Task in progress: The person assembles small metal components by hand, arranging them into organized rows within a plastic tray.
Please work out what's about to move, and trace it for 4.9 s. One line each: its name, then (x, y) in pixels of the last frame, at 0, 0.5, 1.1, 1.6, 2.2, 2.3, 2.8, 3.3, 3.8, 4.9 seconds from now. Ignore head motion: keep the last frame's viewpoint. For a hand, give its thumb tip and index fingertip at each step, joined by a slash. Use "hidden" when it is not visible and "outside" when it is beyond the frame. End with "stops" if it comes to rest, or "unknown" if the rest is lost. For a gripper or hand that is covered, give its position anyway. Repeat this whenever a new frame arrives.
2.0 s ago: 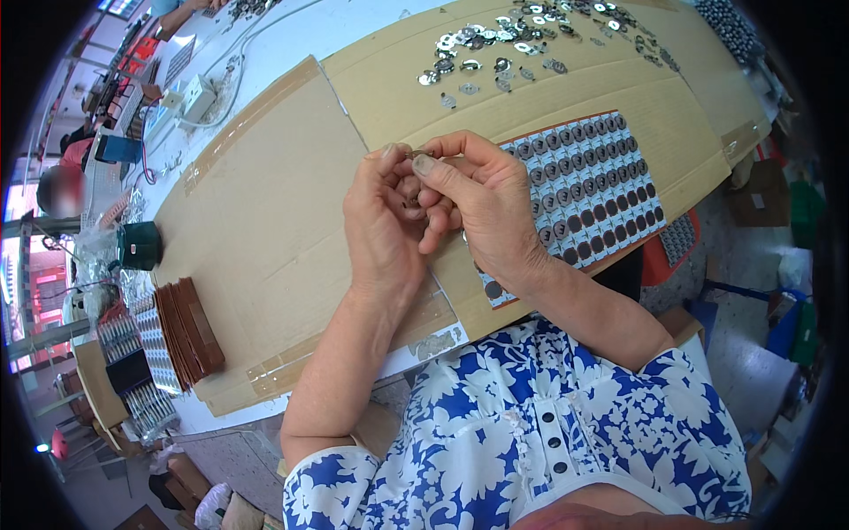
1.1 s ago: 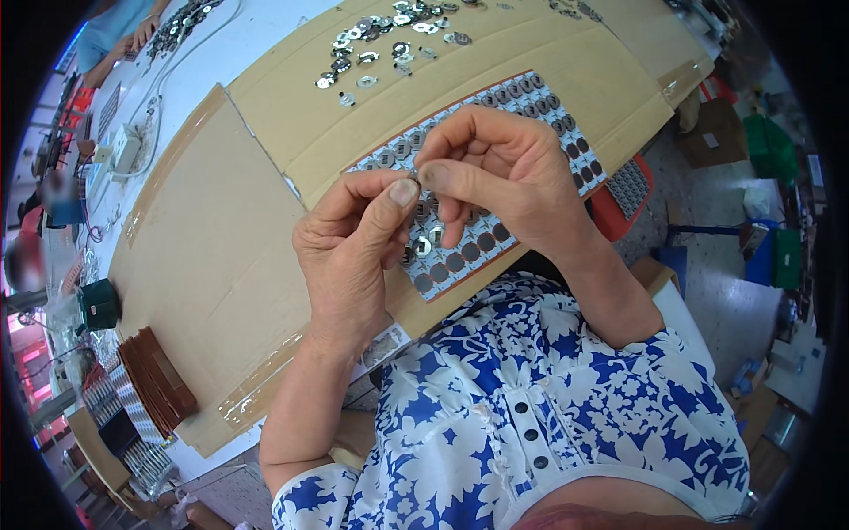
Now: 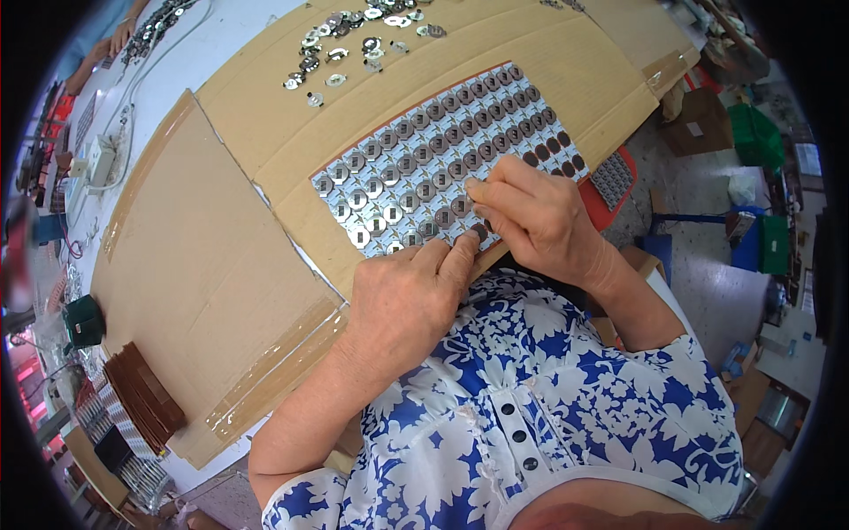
round metal clip: hidden hidden (392, 287) (459, 235) (482, 256) (488, 261) (496, 186) (492, 176) (469, 162) (469, 162)
left hand: (461, 275)/(467, 236) (465, 269)/(466, 239) (249, 189)/(426, 141) (449, 243)/(452, 223) (473, 272)/(471, 257) (481, 275)/(476, 265) (474, 269)/(474, 209) (477, 265)/(475, 204) (462, 269)/(453, 202) (463, 257)/(464, 198)
right hand: (485, 207)/(478, 195) (486, 208)/(479, 188) (414, 267)/(410, 253) (477, 232)/(467, 220) (491, 254)/(478, 236) (493, 260)/(480, 240) (501, 188)/(493, 178) (502, 191)/(500, 178) (433, 63)/(430, 57) (517, 128)/(509, 128)

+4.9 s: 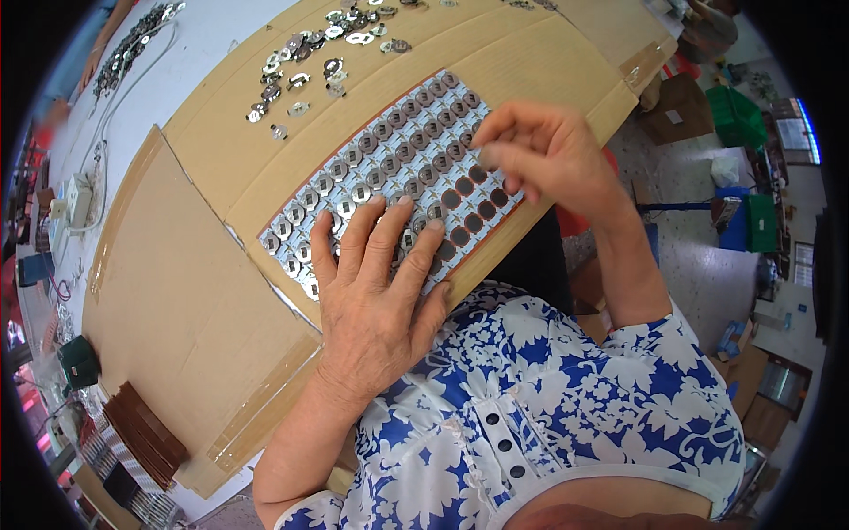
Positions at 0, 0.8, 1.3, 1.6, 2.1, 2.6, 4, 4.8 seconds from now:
round metal clip: (480, 154) (451, 195) stops
round metal clip: hidden hidden (400, 41) (443, 51) (474, 175) (462, 185) stops
round metal clip: hidden hidden hidden hidden hidden hidden (451, 80) (503, 69)
right hand: (491, 148)/(482, 147) (463, 206)/(459, 194) (418, 42)/(421, 32) (443, 52)/(437, 46) (487, 180)/(468, 173) (473, 192)/(473, 182) (460, 90)/(456, 82) (507, 61)/(495, 73)

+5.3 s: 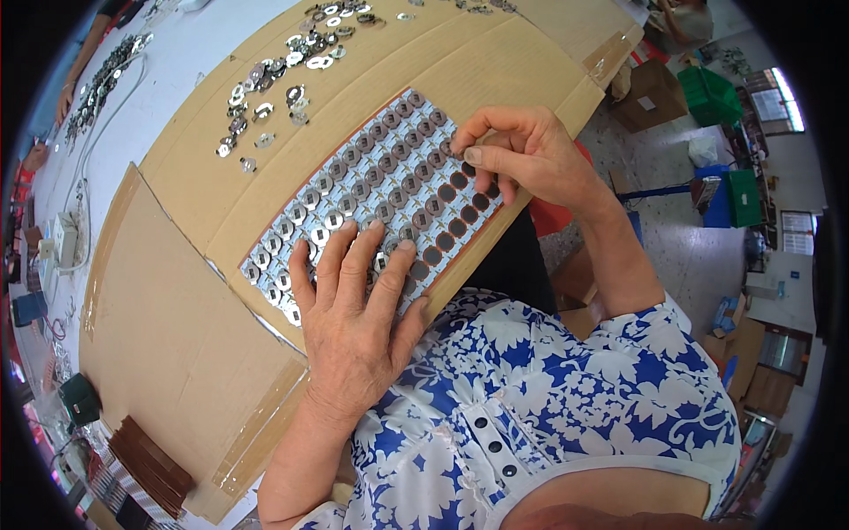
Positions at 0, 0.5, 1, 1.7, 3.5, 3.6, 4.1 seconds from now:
round metal clip: (458, 151) (448, 196) (447, 191) (454, 193) stops
right hand: (468, 155)/(453, 150) (460, 189)/(456, 187) (457, 200)/(456, 186) (317, 89)/(298, 88) (476, 191)/(471, 183) (476, 189)/(474, 181) (486, 194)/(474, 184)

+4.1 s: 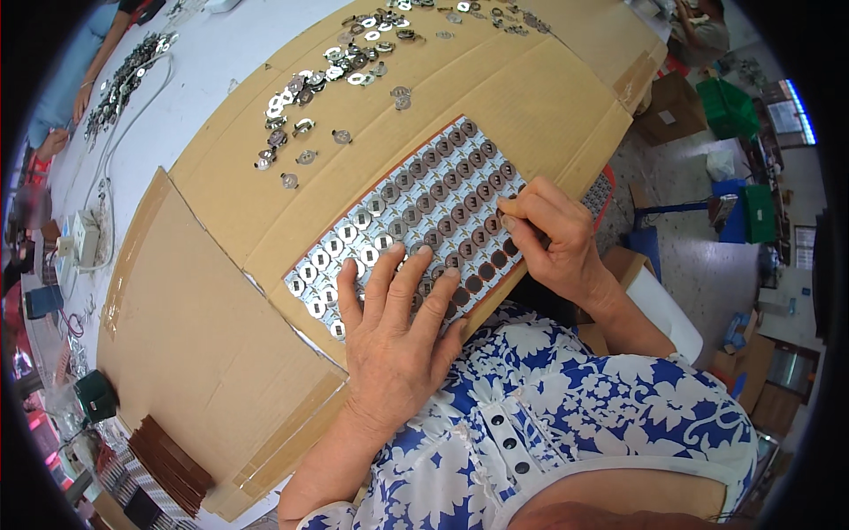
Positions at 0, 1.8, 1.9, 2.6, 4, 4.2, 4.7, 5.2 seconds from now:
round metal clip: hidden (384, 99) (384, 99) (395, 91) (517, 181) stops
right hand: (516, 216)/(506, 206) (513, 198)/(510, 190) (514, 199)/(510, 190) (405, 92)/(394, 86) (521, 194)/(519, 170) (522, 191)/(521, 169) (518, 191)/(520, 180) (521, 193)/(524, 181)

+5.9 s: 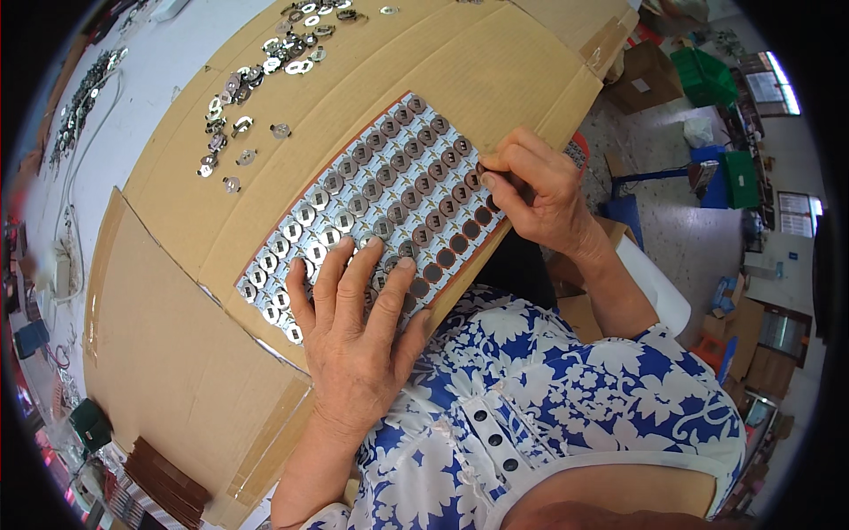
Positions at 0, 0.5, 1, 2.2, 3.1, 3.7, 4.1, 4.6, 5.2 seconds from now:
light blue tray with rows of round slots: (378, 227) (368, 210) (396, 170) stops
round metal clip: (281, 130) (281, 130) (301, 135) (387, 279) (377, 276) stops
round metal clip: (247, 156) (247, 156) (247, 156) (247, 156) (247, 156) (287, 158) (313, 233) (399, 257) (394, 257)
left hand: (415, 316)/(405, 267) (429, 261)/(421, 210) (364, 268)/(336, 225) (357, 271)/(359, 227) (366, 274)/(368, 240) (364, 265)/(356, 226) (316, 246)/(316, 231) (368, 279)/(374, 243) (354, 274)/(372, 242)
right hand: (490, 173)/(491, 166) (360, 119)/(346, 103) (300, 140)/(309, 144) (407, 268)/(398, 266) (324, 203)/(309, 197) (293, 162)/(287, 156) (325, 229)/(308, 221) (412, 246)/(404, 240) (414, 257)/(403, 250)

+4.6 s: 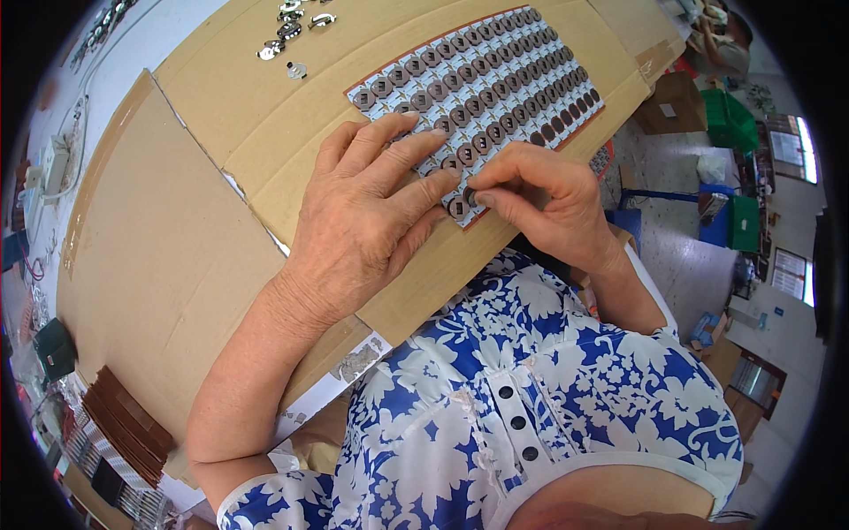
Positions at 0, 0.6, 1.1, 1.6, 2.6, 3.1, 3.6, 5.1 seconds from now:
round metal clip: (296, 70) (296, 70) (296, 70) (493, 155) (487, 189) (493, 204) (486, 182) hidden
round metal clip: hidden hidden hidden hidden hidden hidden outside (461, 186)
left hand: (427, 215)/(449, 175) (410, 206)/(446, 174) (419, 203)/(451, 172) (411, 203)/(445, 171) (442, 232)/(459, 168) (448, 242)/(468, 179) (434, 231)/(451, 170) (452, 204)/(449, 179)
right hand: (484, 191)/(479, 181) (483, 203)/(477, 192) (321, 65)/(317, 56) (492, 157)/(483, 143) (490, 203)/(489, 181) (492, 220)/(493, 192) outside (477, 199)/(457, 187)

